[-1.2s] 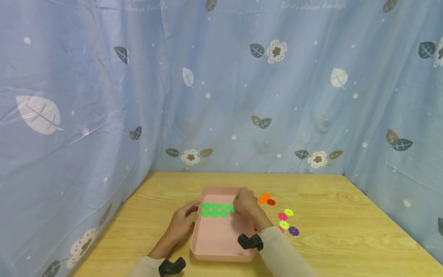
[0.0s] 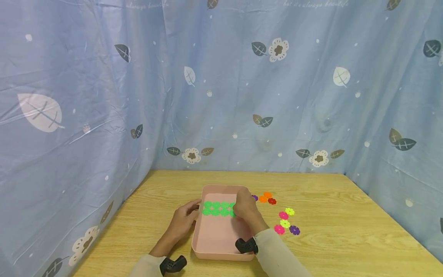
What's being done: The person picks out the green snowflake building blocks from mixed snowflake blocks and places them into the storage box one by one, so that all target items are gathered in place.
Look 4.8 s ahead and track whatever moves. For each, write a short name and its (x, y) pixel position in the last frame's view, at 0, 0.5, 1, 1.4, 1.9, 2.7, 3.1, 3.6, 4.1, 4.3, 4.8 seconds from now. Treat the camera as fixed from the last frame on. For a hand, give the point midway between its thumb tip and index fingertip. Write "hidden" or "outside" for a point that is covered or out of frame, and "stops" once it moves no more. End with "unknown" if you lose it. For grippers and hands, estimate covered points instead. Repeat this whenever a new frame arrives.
green snowflake block: hidden hidden (265, 231) (265, 231) (265, 231) (265, 231) (264, 231) (264, 229) (263, 230) (261, 226) (255, 210)
right hand: (239, 207) (237, 208) (241, 199) (256, 198) (267, 205) (268, 229) (269, 236) (270, 234) (269, 233) (268, 229) (258, 212)

